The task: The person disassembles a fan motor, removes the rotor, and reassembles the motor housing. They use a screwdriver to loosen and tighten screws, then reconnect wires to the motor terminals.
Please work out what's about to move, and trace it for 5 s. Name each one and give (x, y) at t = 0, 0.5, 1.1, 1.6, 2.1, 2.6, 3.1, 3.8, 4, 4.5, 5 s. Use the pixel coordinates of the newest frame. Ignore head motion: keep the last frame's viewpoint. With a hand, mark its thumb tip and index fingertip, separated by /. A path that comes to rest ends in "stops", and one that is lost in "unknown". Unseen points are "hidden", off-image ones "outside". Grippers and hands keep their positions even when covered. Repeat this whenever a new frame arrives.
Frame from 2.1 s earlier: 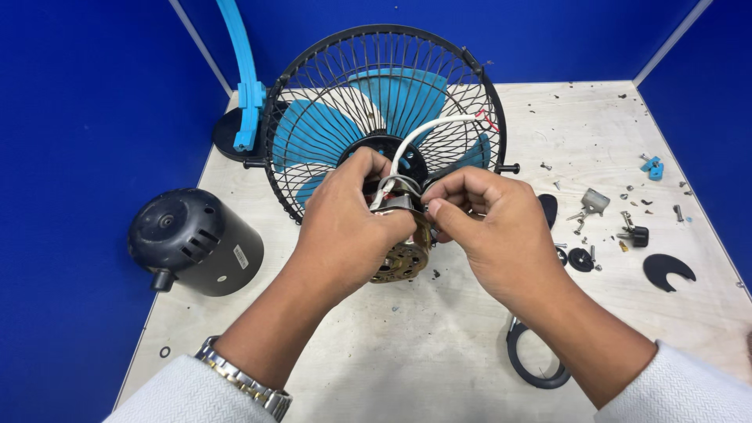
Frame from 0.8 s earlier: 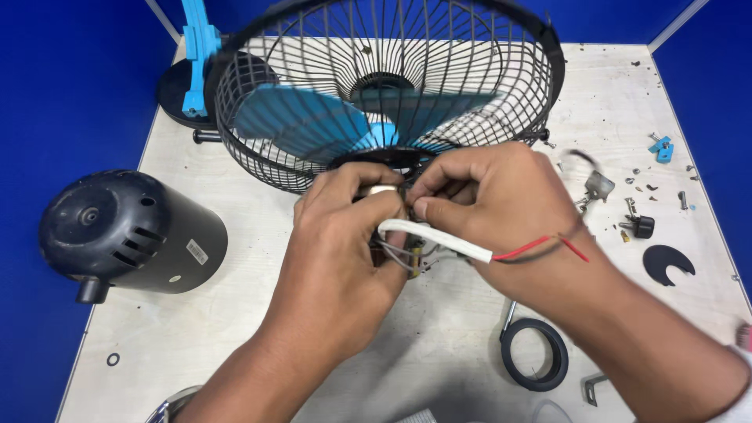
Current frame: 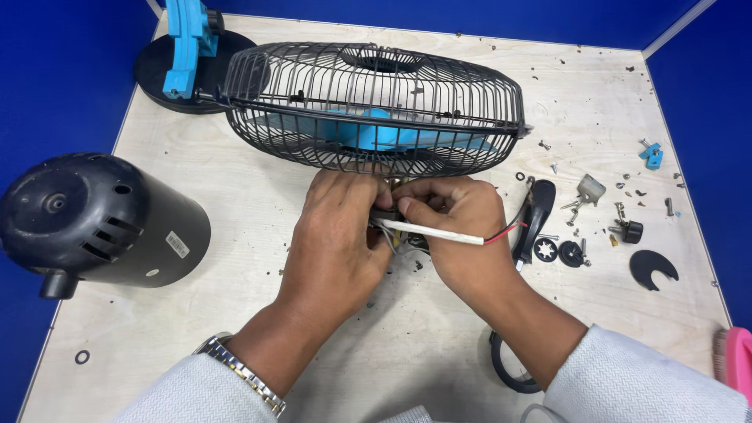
fan head with black cage, blue blades and motor: (376, 132) (374, 134) (372, 138) (371, 144) (371, 142) (367, 140) (366, 137) (363, 141) (364, 141) (354, 141) (354, 144)
left hand: (386, 231)/(380, 205) (382, 233)/(378, 206) (381, 235)/(379, 210) (382, 238)/(386, 200) (383, 240)/(394, 191) (381, 243)/(392, 194) (381, 242)/(384, 191) (380, 239)/(384, 195) (378, 237)/(382, 198) (380, 241)/(373, 204) (381, 240)/(372, 207)
right hand: (405, 204)/(400, 199) (406, 217)/(398, 201) (406, 211)/(399, 196) (407, 213)/(401, 200) (420, 220)/(401, 205) (417, 241)/(395, 210) (412, 235)/(397, 208) (408, 225)/(395, 195) (406, 226)/(399, 202) (415, 225)/(411, 197) (572, 256)/(526, 194)

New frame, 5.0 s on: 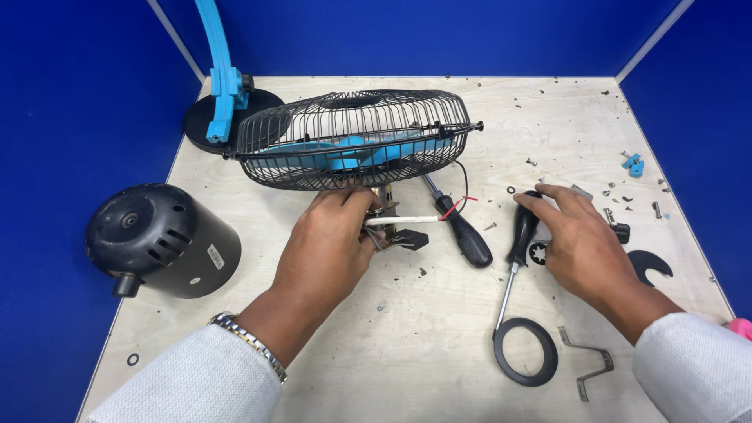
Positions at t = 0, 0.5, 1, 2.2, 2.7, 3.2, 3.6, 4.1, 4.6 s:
fan head with black cage, blue blades and motor: (355, 155) (362, 155) (344, 101) (336, 82) (338, 74) stops
black-handled screwdriver: (517, 254) (523, 252) (535, 278) (566, 200) (556, 198) (540, 204) (538, 208) (530, 191) (529, 241)
left hand: (382, 238)/(373, 209) (381, 269)/(379, 207) (402, 202)/(374, 146) (414, 130)/(383, 79) (422, 143)/(383, 86) (424, 144)/(382, 86) (418, 145)/(381, 88) (422, 151)/(388, 89) (427, 163)/(394, 97)
right hand: (567, 251)/(519, 196) (542, 253)/(521, 223) (549, 303)/(561, 283) (578, 234)/(567, 189) (557, 235)/(555, 175) (541, 245)/(540, 188) (546, 252)/(542, 191) (548, 220)/(551, 217) (532, 219)/(480, 243)

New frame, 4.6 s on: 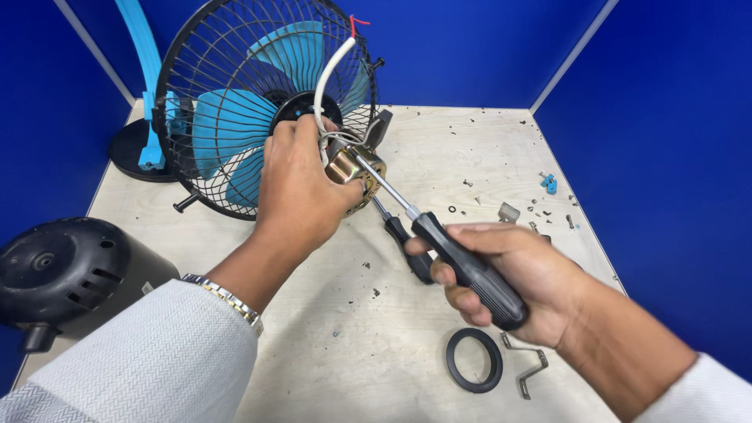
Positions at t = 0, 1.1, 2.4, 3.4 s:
fan head with black cage, blue blades and motor: (277, 110) (288, 111) (273, 119) (263, 117)
black-handled screwdriver: (431, 230) (446, 238) (440, 203) (445, 231)
right hand: (443, 222)/(406, 247) (428, 242)/(448, 249) (452, 210)/(451, 215) (439, 252)/(446, 266)

